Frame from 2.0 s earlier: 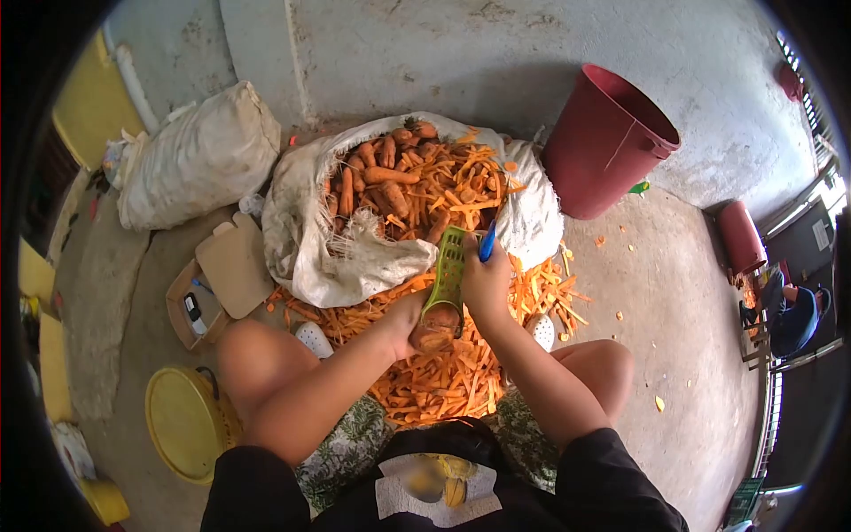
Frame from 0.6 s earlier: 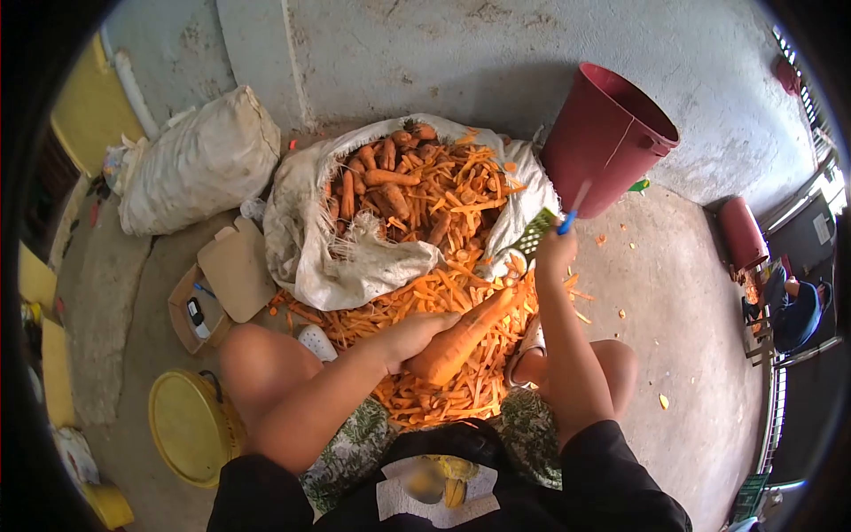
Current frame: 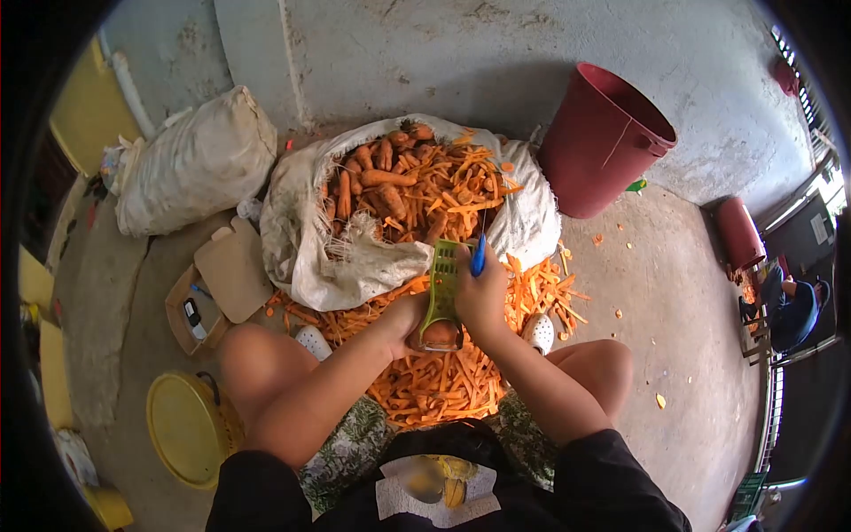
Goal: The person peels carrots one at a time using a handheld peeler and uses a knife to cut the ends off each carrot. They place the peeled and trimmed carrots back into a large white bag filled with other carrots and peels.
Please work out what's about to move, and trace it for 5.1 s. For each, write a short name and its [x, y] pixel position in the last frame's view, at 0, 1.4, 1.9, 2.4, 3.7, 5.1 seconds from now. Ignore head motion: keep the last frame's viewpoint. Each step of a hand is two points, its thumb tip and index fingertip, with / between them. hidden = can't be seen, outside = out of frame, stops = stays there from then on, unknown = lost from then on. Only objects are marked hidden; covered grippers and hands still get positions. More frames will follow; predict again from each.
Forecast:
green peeler with grater holes: [443, 289] [446, 281] [481, 250] [467, 260] [474, 256] [523, 230]
blue-handled knife: [480, 247] [483, 240] [533, 221] [508, 237] [518, 216] [571, 215]
large carrot: [439, 326] [440, 320] [436, 303] [435, 297] [431, 298] [448, 318]
left hand: [433, 287]/[457, 297] [435, 279]/[456, 294] [437, 278]/[452, 290] [421, 278]/[443, 284] [427, 274]/[441, 286] [445, 290]/[466, 315]
right hand: [461, 247]/[465, 262] [469, 244]/[471, 255] [509, 216]/[499, 225] [493, 232]/[490, 243] [492, 220]/[486, 233] [548, 209]/[540, 219]

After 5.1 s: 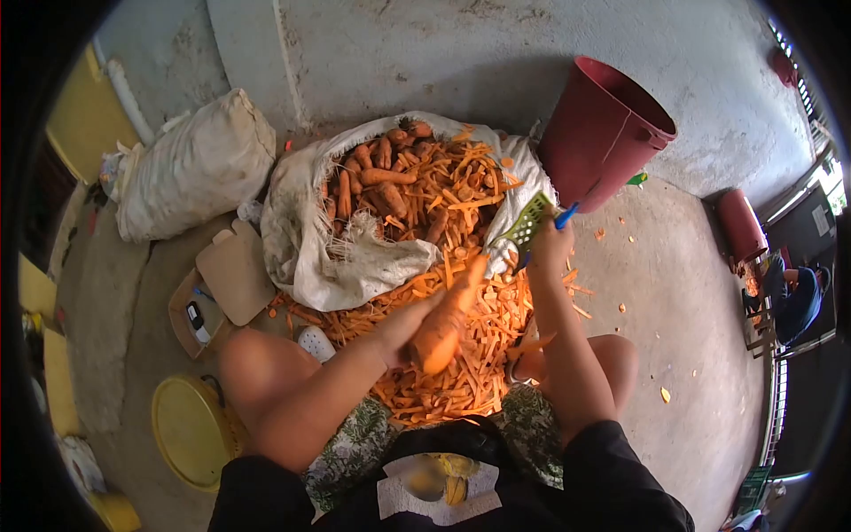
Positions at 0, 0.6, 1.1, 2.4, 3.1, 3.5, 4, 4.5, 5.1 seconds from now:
green peeler with grater holes: [524, 226] [491, 233] [451, 265] [462, 263] [472, 257] [482, 304] [480, 313] [477, 322] [470, 324]
blue-handled knife: [572, 210] [531, 215] [502, 219] [509, 224] [511, 221] [461, 257] [453, 282] [471, 248] [453, 275]
large carrot: [449, 317] [448, 326] [424, 310] [428, 324] [429, 305] [423, 277] [436, 315] [423, 279] [423, 275]
left hand: [445, 288]/[467, 313] [444, 293]/[460, 314] [425, 271]/[447, 280] [431, 284]/[452, 299] [439, 280]/[444, 285] [429, 299]/[416, 274] [458, 328]/[453, 312] [391, 269]/[389, 250] [432, 309]/[427, 281]
right hand: [549, 204]/[540, 214] [515, 209]/[511, 224] [472, 223]/[471, 233] [483, 225]/[476, 237] [496, 214]/[493, 223] [472, 274]/[482, 270] [446, 298]/[449, 295] [455, 276]/[444, 267] [464, 294]/[469, 281]

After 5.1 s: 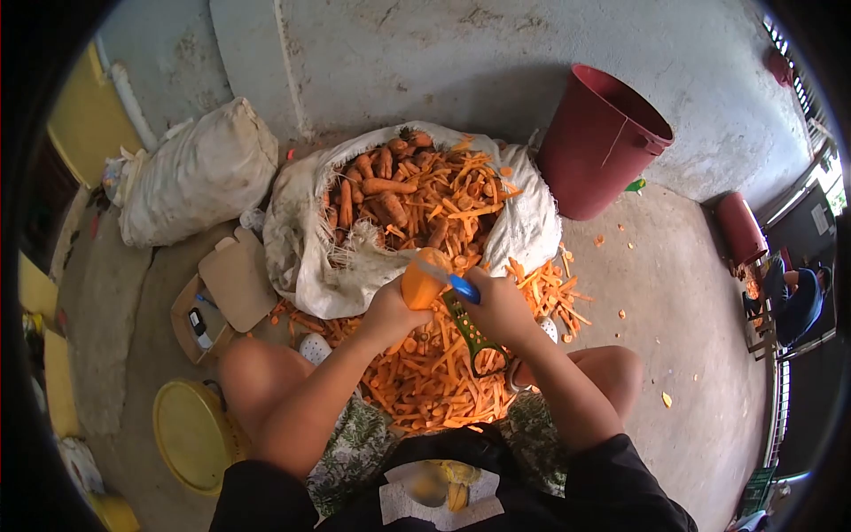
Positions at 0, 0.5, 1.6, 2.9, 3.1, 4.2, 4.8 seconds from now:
green peeler with grater holes: [469, 329] [472, 322] [500, 294] [549, 249] [541, 240] [538, 258] [535, 264]
blue-handled knife: [452, 281] [457, 279] [505, 248] [563, 205] [561, 198] [537, 230] [536, 238]
left hand: [432, 314]/[427, 287] [437, 310]/[433, 287] [422, 310]/[425, 280] [397, 311]/[391, 295] [389, 301]/[383, 291] [389, 290]/[372, 290] [352, 231]/[347, 234]
right hand: [463, 299]/[468, 286] [475, 293]/[476, 286] [477, 256]/[465, 258] [544, 214]/[539, 230] [536, 213]/[536, 222] [534, 236]/[539, 236] [531, 244]/[537, 244]

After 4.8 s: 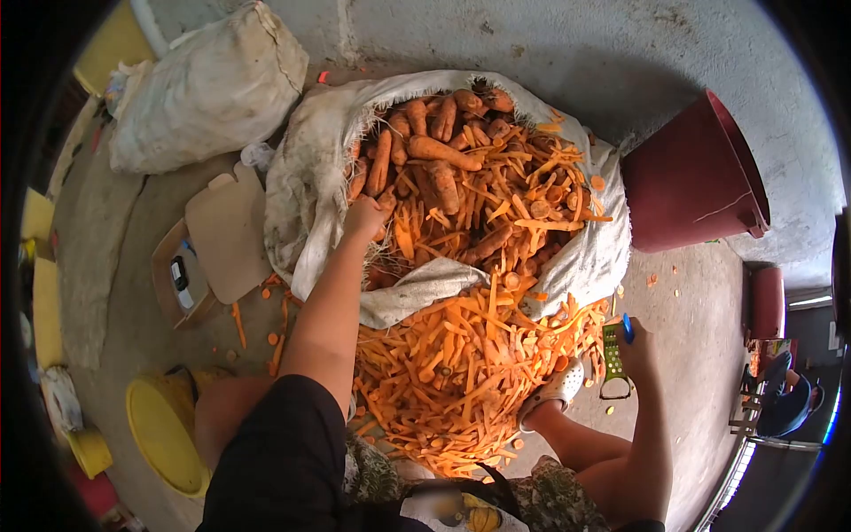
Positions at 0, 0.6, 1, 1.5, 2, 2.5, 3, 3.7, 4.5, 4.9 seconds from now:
green peeler with grater holes: [613, 355] [613, 354] [609, 362] [620, 370] [622, 365] [646, 360] [682, 379] [574, 458] [659, 365] [682, 398]
blue-handled knife: [626, 322] [624, 316] [620, 320] [626, 332] [631, 333] [681, 330] [734, 360] [657, 427] [704, 369] [730, 410]
large thick carrot: hidden hidden [406, 242] [401, 248] [404, 243] [567, 280] [602, 522] [533, 471] [543, 486] [528, 496]
left hand: [383, 215]/[375, 215] [378, 247]/[369, 221] [387, 214]/[374, 219] [402, 241]/[411, 253] [407, 232]/[395, 246] [551, 285]/[567, 280] outside/[607, 520] [534, 452]/[565, 457] [547, 474]/[556, 482] [532, 491]/[536, 487]
right hand: [619, 329]/[624, 329] [619, 328]/[624, 325] [620, 337]/[626, 324] [626, 348]/[632, 335] [628, 341]/[633, 335] [670, 333]/[668, 335] [716, 360]/[707, 349] [625, 432]/[606, 435] [700, 357]/[685, 357] [719, 394]/[708, 390]

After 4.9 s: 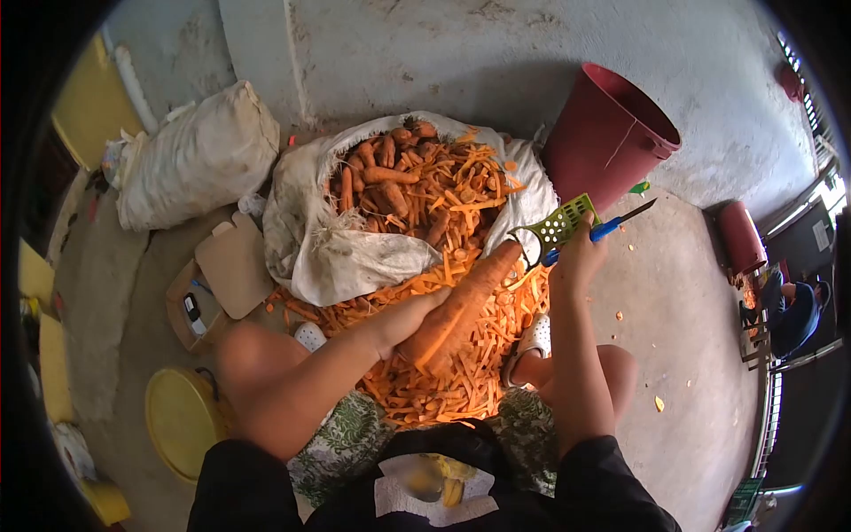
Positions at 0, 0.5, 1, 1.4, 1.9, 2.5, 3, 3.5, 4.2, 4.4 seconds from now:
green peeler with grater holes: [558, 227] [517, 253] [466, 280] [510, 244] [481, 258] [561, 236] [458, 280] [538, 232] [451, 278] [455, 273]
blue-handled knife: [613, 223] [574, 234] [524, 244] [550, 235] [542, 233] [601, 234] [502, 246] [591, 224] [492, 240] [497, 237]
large thick carrot: [457, 311] [446, 290] [440, 289] [453, 322] [442, 290] [460, 329] [432, 315] stops
left hand: [448, 288]/[466, 311] [431, 269]/[451, 284] [435, 266]/[462, 275] [450, 288]/[474, 307] [439, 268]/[455, 282] [456, 306]/[466, 326] [431, 275]/[456, 287] [438, 285]/[455, 306] [439, 275]/[458, 288] [440, 273]/[459, 289]
right hand: [589, 213]/[578, 215] [549, 222]/[544, 221] [482, 246]/[482, 248] [531, 229]/[530, 236] [507, 228]/[497, 233] [580, 221]/[574, 229] [476, 246]/[478, 257] [563, 216]/[553, 225] [472, 242]/[477, 258] [488, 237]/[486, 246]

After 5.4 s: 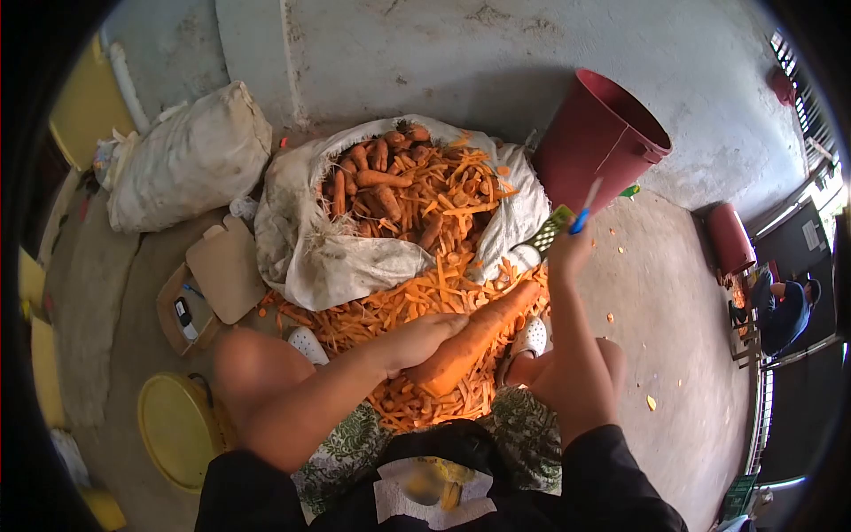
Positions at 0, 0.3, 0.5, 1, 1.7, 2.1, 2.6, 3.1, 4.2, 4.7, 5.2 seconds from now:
green peeler with grater holes: [547, 233] [556, 212] [530, 231] [500, 241] [461, 266] [456, 276] [527, 220] [498, 241] [475, 254] [450, 280] [550, 219]
blue-handled knife: [584, 214] [603, 193] [578, 207] [551, 207] [512, 223] [500, 231] [582, 203] [553, 209] [529, 218] [499, 236] [601, 204]
large thick carrot: [469, 342] [457, 315] [450, 304] [437, 297] [439, 308] [438, 313] [436, 300] [437, 289] [434, 308] [434, 314] [458, 321]
left hand: [462, 316]/[470, 330] [462, 318]/[462, 310] [458, 326]/[454, 294] [456, 298]/[450, 287] [449, 259]/[470, 269] [443, 267]/[466, 274] [438, 268]/[449, 289] [432, 263]/[452, 273] [442, 269]/[458, 285] [435, 271]/[458, 278] [461, 294]/[471, 312]
right hand: [570, 218]/[569, 226] [579, 191]/[568, 199] [551, 204]/[544, 214] [523, 206]/[518, 222] [478, 232]/[475, 242] [474, 237]/[475, 251] [556, 195]/[548, 213] [522, 207]/[513, 217] [495, 218]/[491, 233] [470, 241]/[473, 255] [582, 200]/[576, 206]

